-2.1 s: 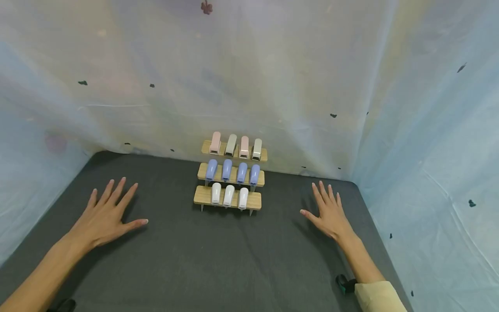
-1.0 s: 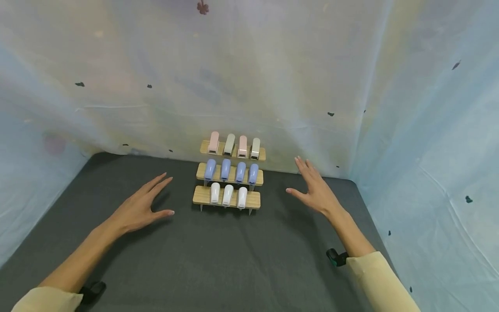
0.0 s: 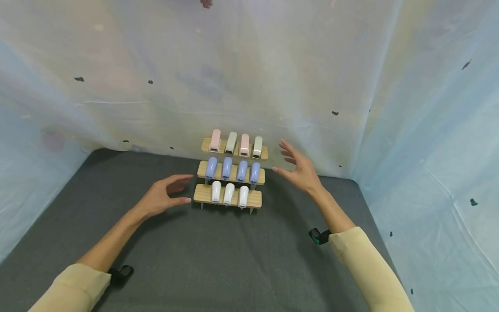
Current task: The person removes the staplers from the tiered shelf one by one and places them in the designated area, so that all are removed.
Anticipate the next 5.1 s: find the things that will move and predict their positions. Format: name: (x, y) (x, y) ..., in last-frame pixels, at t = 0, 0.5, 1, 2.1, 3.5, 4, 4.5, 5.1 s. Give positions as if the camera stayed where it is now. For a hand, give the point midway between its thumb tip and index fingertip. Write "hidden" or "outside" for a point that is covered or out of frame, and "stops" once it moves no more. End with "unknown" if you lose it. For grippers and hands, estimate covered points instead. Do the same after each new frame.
pale green mini stapler: (257, 146) (257, 146) (257, 146) (258, 147) (279, 160) (277, 164) (277, 171) (275, 175)
left hand: (187, 189) (193, 192) (198, 194) stops
right hand: (274, 155) (265, 148) (257, 145) (253, 146) (276, 158) (275, 163) (274, 170) (271, 174)

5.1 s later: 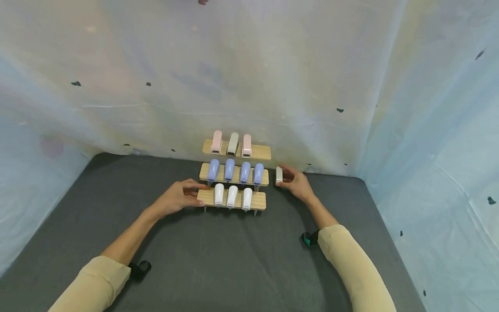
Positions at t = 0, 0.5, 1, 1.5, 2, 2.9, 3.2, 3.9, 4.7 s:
right hand: (275, 174) (275, 175) (276, 173) (281, 166) (279, 157) (266, 147) (259, 146) (247, 143) (241, 142)

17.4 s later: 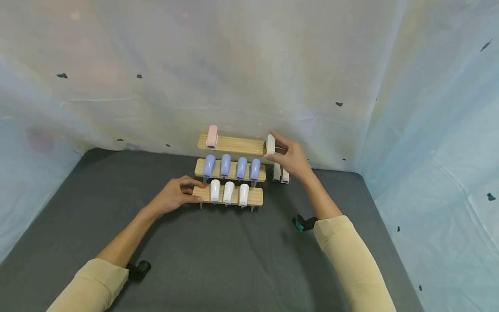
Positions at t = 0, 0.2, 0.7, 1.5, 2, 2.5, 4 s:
pale green mini stapler: (270, 145) (273, 146) (283, 155) (293, 161) (298, 167) (296, 171) (293, 174)
right hand: (264, 143) (268, 144) (279, 153) (289, 159) (295, 164) (293, 170) (291, 174)

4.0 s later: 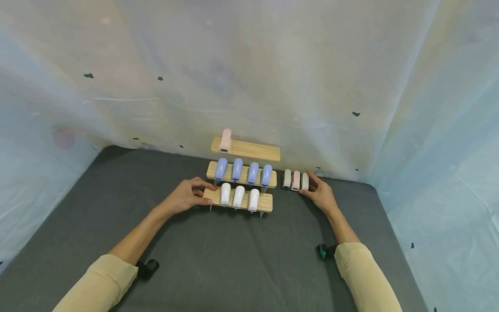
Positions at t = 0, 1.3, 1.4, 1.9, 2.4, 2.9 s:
right hand: (301, 181) (298, 165) (296, 163) (285, 159) (271, 153) (255, 146)

